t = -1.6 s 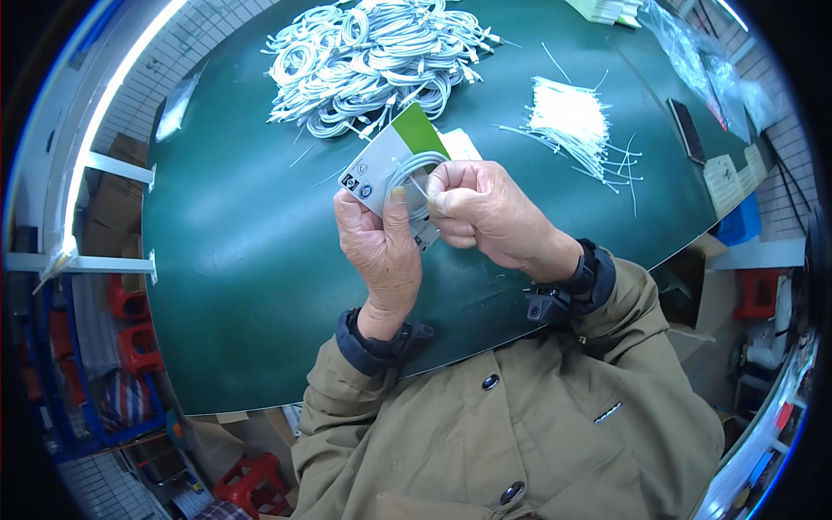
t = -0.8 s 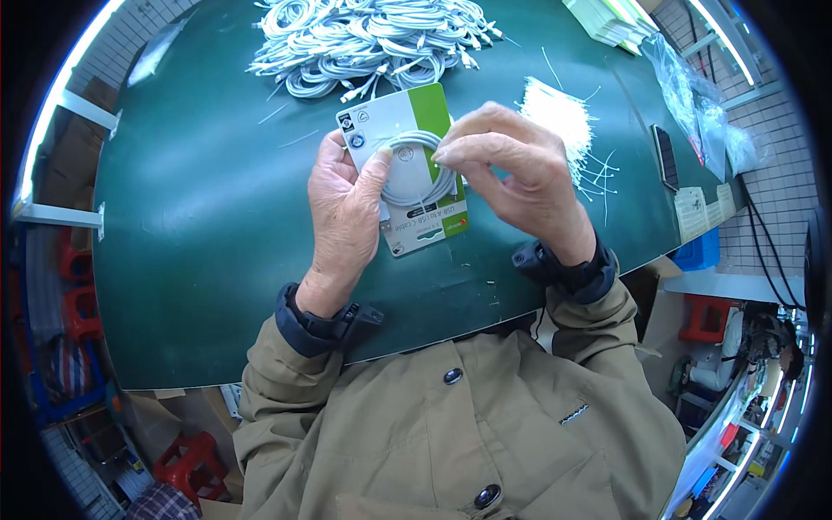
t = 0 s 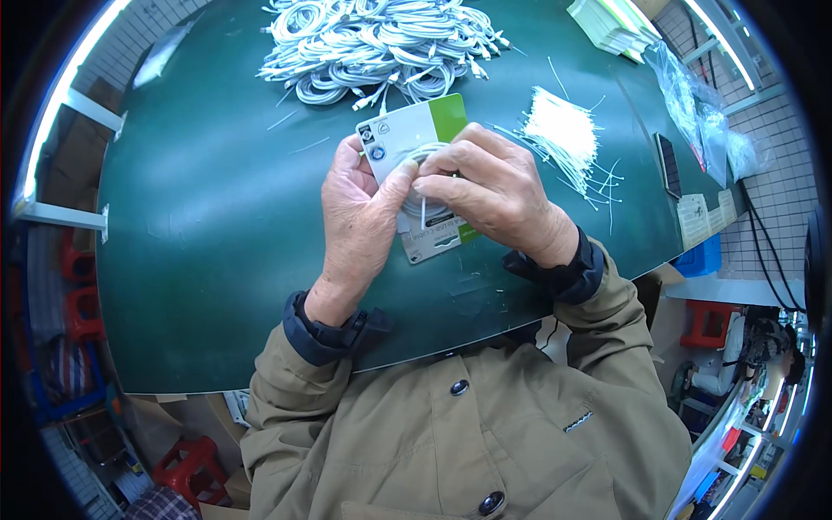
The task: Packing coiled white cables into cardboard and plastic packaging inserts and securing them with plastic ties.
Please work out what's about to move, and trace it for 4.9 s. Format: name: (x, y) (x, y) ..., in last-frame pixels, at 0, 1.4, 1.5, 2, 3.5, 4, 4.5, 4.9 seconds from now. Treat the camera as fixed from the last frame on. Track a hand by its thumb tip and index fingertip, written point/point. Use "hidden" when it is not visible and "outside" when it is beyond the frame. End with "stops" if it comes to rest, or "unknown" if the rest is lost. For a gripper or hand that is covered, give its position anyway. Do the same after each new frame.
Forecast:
green and white packaging card: (419, 178) (442, 191) (438, 188) (432, 185) (441, 196) stops
coiled white cable: (421, 178) (442, 196) (438, 194) (435, 191) (445, 200) stops
white plastic zip tie: (424, 208) (474, 216) (469, 216) (461, 215) (471, 151) (456, 146) (445, 168) (448, 174)
left hand: (410, 162)/(394, 136) (426, 179)/(418, 145) (423, 178)/(417, 145) (415, 174)/(410, 144) (428, 183)/(418, 148) (432, 186)/(419, 149) unknown
right hand: (435, 192)/(429, 184) (444, 201)/(467, 190) (443, 202)/(464, 193) (433, 215)/(457, 202) (458, 167)/(471, 157) (456, 162)/(453, 146) (460, 190)/(455, 178) (461, 182)/(458, 171)

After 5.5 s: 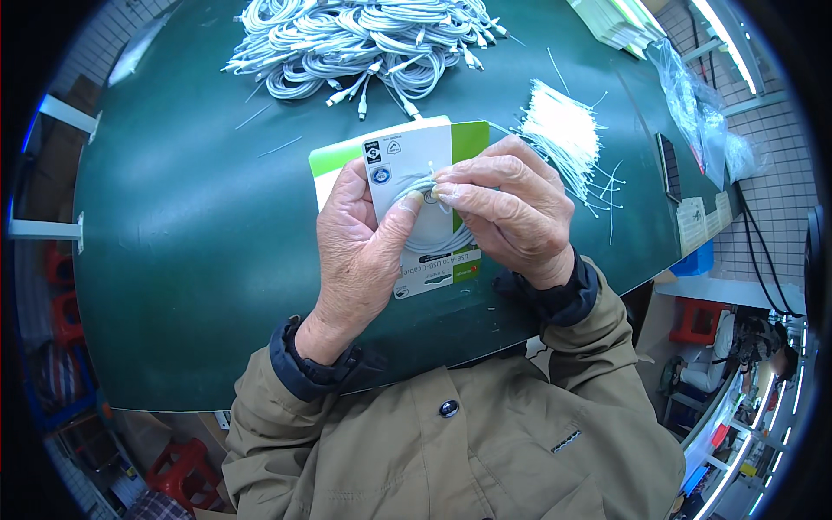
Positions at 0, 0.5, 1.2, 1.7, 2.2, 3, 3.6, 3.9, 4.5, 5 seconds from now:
green and white packaging card: (428, 211) (426, 211) (422, 221) (444, 228) (443, 230) (436, 232) (431, 236) (405, 213) (407, 190) (392, 184)
coiled white cable: (433, 214) (434, 225) (431, 228) (447, 240) (444, 243) (443, 248) (437, 248) (411, 220) (411, 186) (394, 177)
white plastic zip tie: (433, 179) (432, 188) (434, 197) (444, 218) (438, 223) (433, 218) (419, 210) (388, 177) (398, 146) (386, 139)
left hand: (418, 196)/(401, 153) (425, 202)/(408, 159) (422, 202)/(404, 164) (431, 221)/(414, 163) (428, 225)/(410, 168) (428, 232)/(404, 172) (430, 222)/(403, 167) (390, 183)/(368, 151) (405, 185)/(383, 151) (383, 167)/(368, 146)
right hand: (452, 197)/(444, 186) (447, 182)/(445, 169) (441, 195)/(437, 182) (467, 147)/(460, 150) (446, 173)/(422, 176) (422, 172)/(446, 164) (429, 161)/(459, 153) (455, 142)/(462, 127) (420, 176)/(415, 133) (417, 183)/(407, 123)

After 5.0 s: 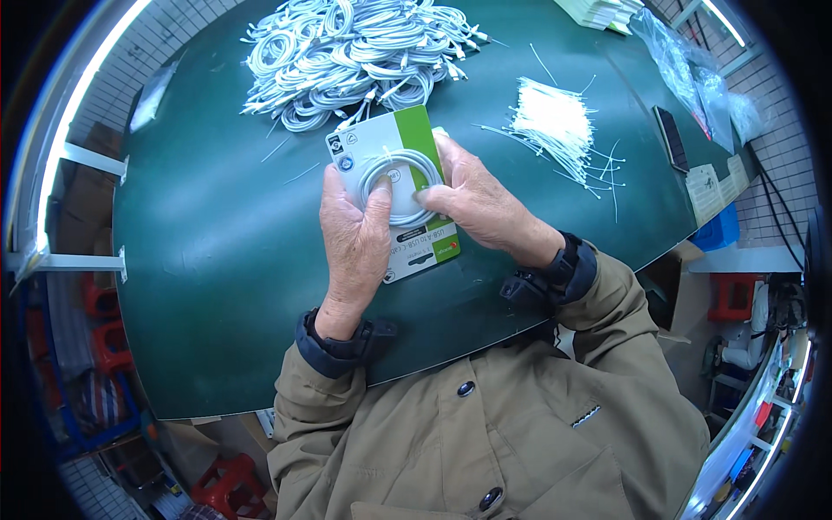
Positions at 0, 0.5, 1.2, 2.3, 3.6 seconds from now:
green and white packaging card: (398, 194) (398, 193) (413, 174) (417, 167) (398, 211)
coiled white cable: (399, 187) (399, 188) (413, 168) (420, 159) (399, 204)
white plastic zip tie: (387, 156) (388, 157) (401, 136) (417, 127) (387, 176)
left hand: (387, 180)/(373, 164) (382, 183)/(368, 166) (433, 209)/(430, 189) (410, 187)/(393, 156) (383, 215)/(375, 190)
right hand: (419, 190)/(405, 139) (414, 170)/(429, 114) (432, 150)/(427, 139) (439, 146)/(429, 131) (414, 215)/(403, 149)

